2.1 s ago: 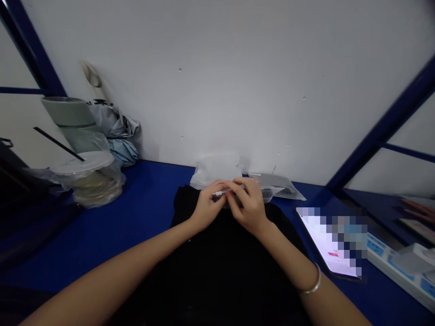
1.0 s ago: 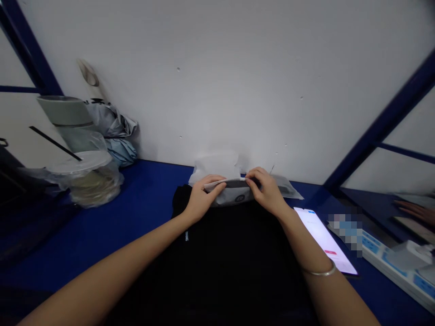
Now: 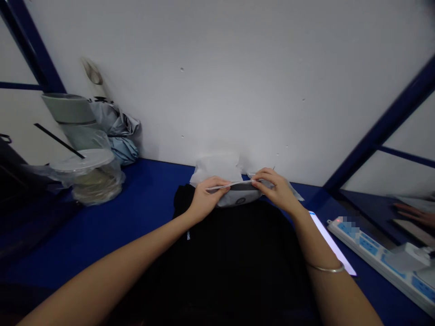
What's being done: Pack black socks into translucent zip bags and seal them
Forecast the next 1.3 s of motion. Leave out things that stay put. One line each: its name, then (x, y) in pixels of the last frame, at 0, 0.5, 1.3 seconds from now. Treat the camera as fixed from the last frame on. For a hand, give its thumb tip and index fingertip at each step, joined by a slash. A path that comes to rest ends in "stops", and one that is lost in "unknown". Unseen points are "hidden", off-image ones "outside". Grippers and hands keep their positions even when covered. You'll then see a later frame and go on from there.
left hand: (230, 187)/(232, 187) (229, 186)/(230, 185) (235, 203)/(228, 177)
right hand: (254, 182)/(252, 182) (265, 179)/(263, 179) (245, 200)/(239, 185)

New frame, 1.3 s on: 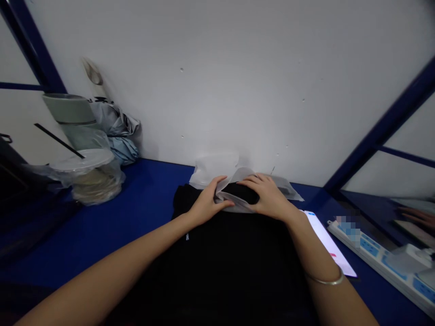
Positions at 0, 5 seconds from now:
translucent zip bag: (237, 191) (212, 172)
left hand: (234, 203)/(228, 177) (193, 170)/(194, 167)

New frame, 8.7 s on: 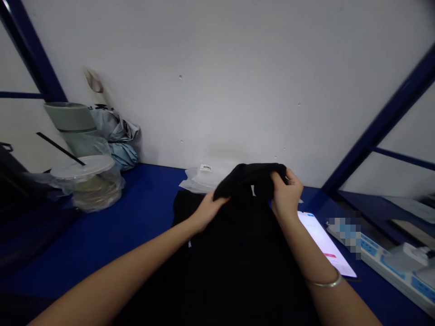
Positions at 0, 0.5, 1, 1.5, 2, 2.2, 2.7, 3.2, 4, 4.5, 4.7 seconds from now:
black fabric garment with logo: (248, 187) (224, 207) (223, 218) (224, 223) (229, 233) stops
translucent zip bag: (265, 184) (265, 184) (265, 184) (265, 184) (265, 184) (265, 184) (271, 188) (269, 182) (231, 181) (214, 187) (215, 187)
black fabric garment: (282, 191) (282, 191) (282, 191) (282, 191) (282, 191) (282, 191) (272, 189) (268, 184) (233, 182) (217, 189) (217, 189)
left hand: (232, 196)/(233, 190) (194, 212)/(208, 203) (195, 200)/(197, 197) (187, 198)/(189, 199) (227, 209)/(237, 206) (239, 246)/(252, 227) (239, 249)/(254, 226) (236, 211)/(235, 187) (209, 179)/(213, 179) (224, 202)/(233, 198) (227, 204)/(230, 202)
right hand: (270, 170)/(271, 170) (269, 176)/(270, 178) (271, 191)/(267, 190) (287, 192)/(283, 194) (277, 186)/(272, 192) (267, 205)/(276, 212) (268, 200)/(261, 187) (278, 181)/(266, 173) (251, 179)/(252, 173) (236, 201)/(226, 199) (231, 204)/(223, 202)

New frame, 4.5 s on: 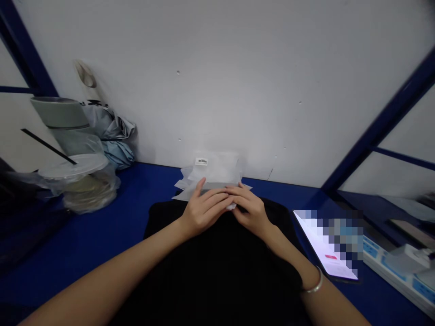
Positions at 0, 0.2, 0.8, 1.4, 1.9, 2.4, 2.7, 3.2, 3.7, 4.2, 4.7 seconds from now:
translucent zip bag: (214, 190) (215, 190) (242, 186) (240, 189) (237, 198) (228, 171) (235, 170) (242, 179) (242, 177) (234, 173) (234, 173)
black fabric garment: (216, 190) (217, 190) (243, 187) (239, 191) (228, 203) (226, 192) (228, 201) (231, 207) (223, 192) (222, 187) (226, 190)
left hand: (224, 204)/(233, 199) (227, 206)/(230, 204) (205, 179)/(203, 181) (215, 187)/(216, 182) (219, 203)/(230, 191) (215, 189)/(221, 182) (218, 195)/(224, 189) (221, 210)/(234, 209) (211, 194)/(220, 182) (203, 185)/(213, 178) (215, 196)/(226, 187)
right hand: (236, 202)/(225, 200) (231, 205)/(223, 203) (275, 182)/(266, 187) (266, 193)/(259, 189) (247, 211)/(239, 219) (257, 185)/(251, 176) (264, 185)/(259, 177) (273, 187)/(271, 178) (251, 188)/(248, 177) (250, 190)/(241, 174) (246, 199)/(234, 189)

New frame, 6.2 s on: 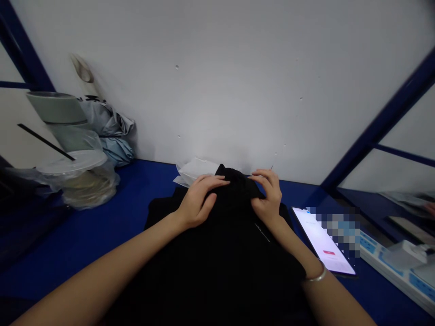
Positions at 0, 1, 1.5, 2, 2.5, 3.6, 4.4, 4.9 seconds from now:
black fabric garment: (235, 187) (225, 184) (233, 190) (232, 198) (236, 177) (226, 203) (228, 188) (231, 172)
left hand: (217, 194)/(227, 183) (202, 180)/(218, 178) (216, 194)/(222, 191) (193, 176)/(204, 174) (189, 163)/(196, 160) (195, 207)/(190, 201) (196, 167)/(196, 168) (178, 162)/(188, 155)
right hand: (254, 188)/(246, 180) (245, 188)/(239, 177) (248, 179)/(249, 180) (268, 179)/(270, 181) (269, 170)/(269, 171) (253, 189)/(259, 173) (268, 180)/(268, 176) (272, 172)/(271, 171)

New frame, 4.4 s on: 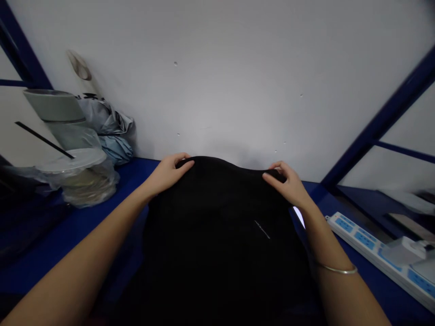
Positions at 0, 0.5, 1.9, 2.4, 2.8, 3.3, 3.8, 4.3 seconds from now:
black fabric garment: (228, 186) (231, 170) (238, 166) (231, 161) (233, 168) (238, 195) (224, 213) (225, 218)
left hand: (196, 165)/(195, 166) (177, 160)/(187, 153) (194, 152)/(196, 150) (187, 146)/(210, 147) (201, 165)/(210, 162) (191, 185)/(185, 190) (189, 188)/(181, 203) (193, 214)/(193, 198)
right hand: (268, 177)/(268, 174) (272, 170)/(271, 169) (313, 153)/(309, 138) (319, 154)/(311, 137) (313, 158)/(302, 153) (311, 161)/(311, 172) (262, 195)/(265, 195) (272, 188)/(268, 178)

